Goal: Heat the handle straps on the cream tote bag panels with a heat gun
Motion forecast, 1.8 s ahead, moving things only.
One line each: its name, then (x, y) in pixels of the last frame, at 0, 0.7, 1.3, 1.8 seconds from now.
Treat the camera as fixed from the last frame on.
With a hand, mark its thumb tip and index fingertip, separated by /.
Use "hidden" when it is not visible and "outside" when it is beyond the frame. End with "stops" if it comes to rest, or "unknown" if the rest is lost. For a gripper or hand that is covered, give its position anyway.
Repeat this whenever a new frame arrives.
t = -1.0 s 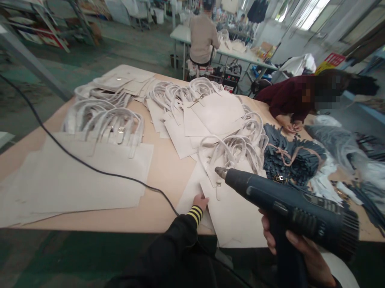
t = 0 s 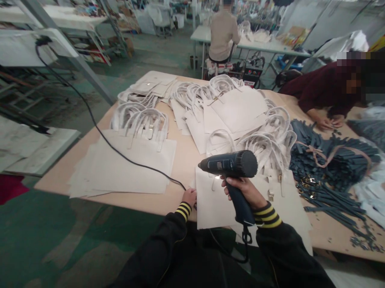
dark blue heat gun: (232, 166) (243, 171) (293, 176) (322, 217)
cream tote bag panel with handle: (218, 200) (220, 199) (231, 197) (231, 196)
left hand: (196, 192)/(198, 193) (197, 208)/(197, 210) (202, 223)/(203, 224) (196, 217)/(198, 221)
right hand: (226, 180)/(223, 179) (237, 184)/(235, 183) (281, 189)/(277, 189) (316, 235)/(304, 227)

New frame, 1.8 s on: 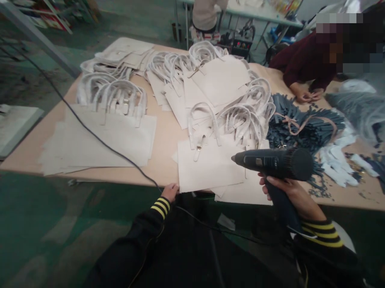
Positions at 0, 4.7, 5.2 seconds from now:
cream tote bag panel with handle: (209, 164) (95, 121) (95, 121)
left hand: (179, 185)/(181, 188) (96, 162)/(94, 164) (124, 182)/(122, 183)

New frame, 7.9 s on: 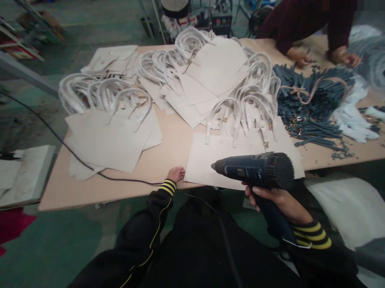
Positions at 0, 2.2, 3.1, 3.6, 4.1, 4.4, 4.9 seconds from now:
dark blue heat gun: (257, 171) hidden hidden (238, 126) (211, 121) (225, 126) (255, 129)
cream tote bag panel with handle: (214, 158) hidden (111, 141) stops
cream tote bag panel with handle: (280, 146) (280, 146) (246, 102) (200, 144) (184, 144) (187, 146) (199, 146)

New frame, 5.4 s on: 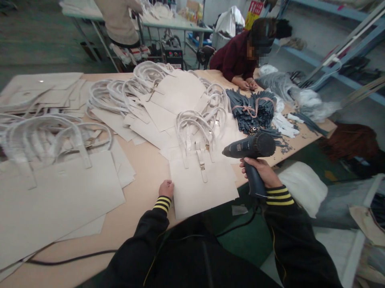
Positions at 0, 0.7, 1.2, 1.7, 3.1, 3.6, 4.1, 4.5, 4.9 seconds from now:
dark blue heat gun: (251, 149) (260, 149) (262, 162) (232, 163) (282, 214) (246, 184) (208, 153) (193, 144) (248, 162)
cream tote bag panel with handle: (203, 184) (211, 183) (205, 185) (200, 186) (204, 182) (102, 184) (47, 225) stops
cream tote bag panel with handle: hidden hidden hidden hidden hidden (174, 184) (174, 184) (182, 181) (197, 179)
left hand: (171, 184)/(172, 183) (200, 156)/(201, 156) unknown
right hand: (244, 159)/(243, 162) (250, 158)/(248, 161) (252, 173)/(249, 173) (227, 176)/(225, 176) (273, 227)/(269, 222) unknown

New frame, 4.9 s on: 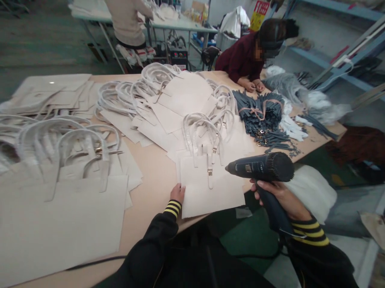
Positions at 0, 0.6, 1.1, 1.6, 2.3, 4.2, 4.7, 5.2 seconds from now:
dark blue heat gun: (263, 169) (271, 162) (266, 171) (231, 192) (292, 234) (295, 202) (312, 196) (235, 151)
cream tote bag panel with handle: (212, 186) (214, 188) (213, 189) (203, 181) (211, 188) (60, 222) stops
left hand: (183, 187)/(183, 190) (182, 190)/(181, 194) (182, 191)/(181, 194) (180, 192)/(182, 193) (187, 181)/(188, 181) (192, 182)/(184, 173) (201, 158)/(198, 157) (186, 182)/(181, 179)
right hand: (256, 183)/(254, 182) (261, 171)/(260, 173) (259, 181)/(255, 182) (230, 214)/(225, 214) (283, 256)/(277, 257) (286, 223)/(270, 210) (309, 217)/(287, 207) (233, 165)/(227, 164)

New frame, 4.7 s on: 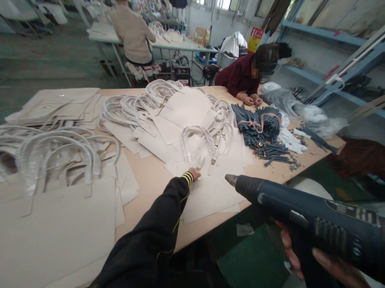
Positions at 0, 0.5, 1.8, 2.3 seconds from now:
dark blue heat gun: (313, 220) (233, 167) (259, 155) (248, 233)
left hand: (200, 170)/(197, 170) (184, 195)/(179, 193) (183, 195)/(183, 197) (184, 196)/(185, 196)
right hand: (311, 244)/(288, 230) (231, 182)/(225, 180) (250, 163)/(250, 167) (249, 259)/(248, 270)

